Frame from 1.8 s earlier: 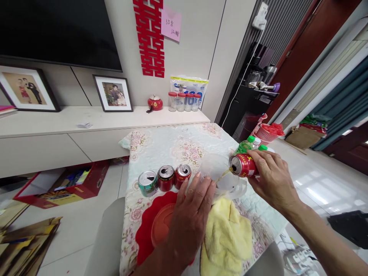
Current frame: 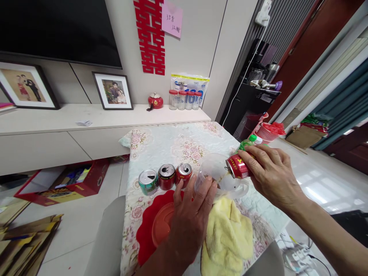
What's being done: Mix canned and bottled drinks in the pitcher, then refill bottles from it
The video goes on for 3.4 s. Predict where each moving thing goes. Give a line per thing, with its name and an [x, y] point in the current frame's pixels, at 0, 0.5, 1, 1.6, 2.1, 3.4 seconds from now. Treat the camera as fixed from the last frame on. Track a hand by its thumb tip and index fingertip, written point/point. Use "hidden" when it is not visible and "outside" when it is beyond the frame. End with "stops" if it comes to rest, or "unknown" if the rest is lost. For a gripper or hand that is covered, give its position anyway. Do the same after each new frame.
right hand: [250, 162]/[240, 153] [250, 163]/[238, 153] [247, 164]/[237, 154] [246, 165]/[234, 155] [247, 164]/[233, 156] [246, 166]/[231, 158]

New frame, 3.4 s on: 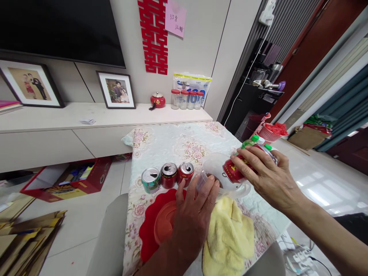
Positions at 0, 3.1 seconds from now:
right hand: [249, 166]/[234, 158] [280, 186]/[281, 185]

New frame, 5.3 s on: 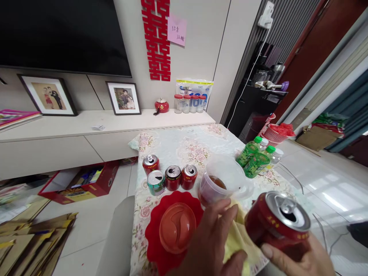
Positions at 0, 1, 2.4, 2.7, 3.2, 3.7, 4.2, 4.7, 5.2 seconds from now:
red drink can: [277, 225] [253, 167] [248, 166] [248, 166] [246, 165] [242, 165] [239, 166] stops
left hand: [235, 245]/[234, 206] [208, 197]/[223, 184] stops
right hand: [265, 236]/[269, 211] [257, 172]/[257, 152] [262, 165]/[249, 154] [262, 165]/[248, 154] [263, 165]/[244, 155] [258, 163]/[239, 156] [252, 162]/[235, 157] stops

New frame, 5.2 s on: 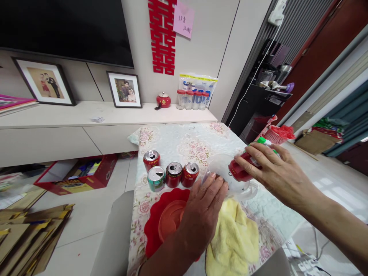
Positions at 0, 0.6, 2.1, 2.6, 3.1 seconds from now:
red drink can: [243, 167] [241, 168] [168, 140] [169, 154] [172, 157]
left hand: [213, 198]/[227, 185] [212, 198]/[227, 185] [167, 142]/[165, 125] [173, 157]/[174, 146] [177, 154]/[173, 145]

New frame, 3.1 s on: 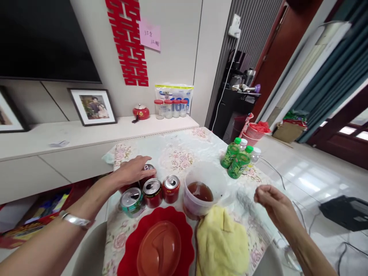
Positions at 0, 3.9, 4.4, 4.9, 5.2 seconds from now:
green tea bottle: [240, 163] outside outside [256, 247] [266, 207]
green bottle cap: [250, 149] [266, 214] [230, 217] stops
left hand: [154, 170]/[150, 160] outside outside/[206, 245] unknown
right hand: [257, 189]/[256, 193] [266, 227]/[253, 211] [243, 218]/[236, 211] [248, 270]/[235, 227] [262, 227]/[261, 198]

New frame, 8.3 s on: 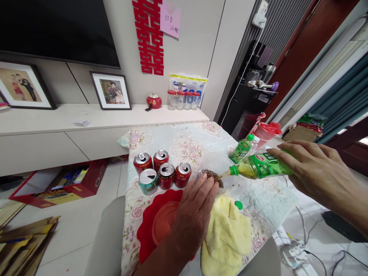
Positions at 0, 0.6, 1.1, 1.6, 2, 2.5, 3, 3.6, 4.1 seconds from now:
green tea bottle: [266, 165] [268, 157] [268, 150] [263, 153] [270, 180] [225, 254] [210, 244] [210, 249] [209, 259]
green bottle cap: [239, 205] [239, 205] [239, 205] [239, 205] [239, 205] [239, 205] [239, 207] [253, 217] [243, 236]
left hand: [204, 198]/[218, 186] [205, 198]/[218, 186] [205, 198]/[217, 185] [203, 198]/[217, 186] [205, 209]/[216, 192] outside/[217, 225] outside/[211, 226] outside/[210, 227] outside/[204, 227]
right hand: [289, 161]/[271, 152] [288, 152]/[264, 146] [274, 147]/[253, 143] [267, 151]/[250, 145] [273, 192]/[267, 169] outside/[231, 234] [240, 210]/[232, 206] [255, 221]/[249, 212] [247, 240]/[232, 224]

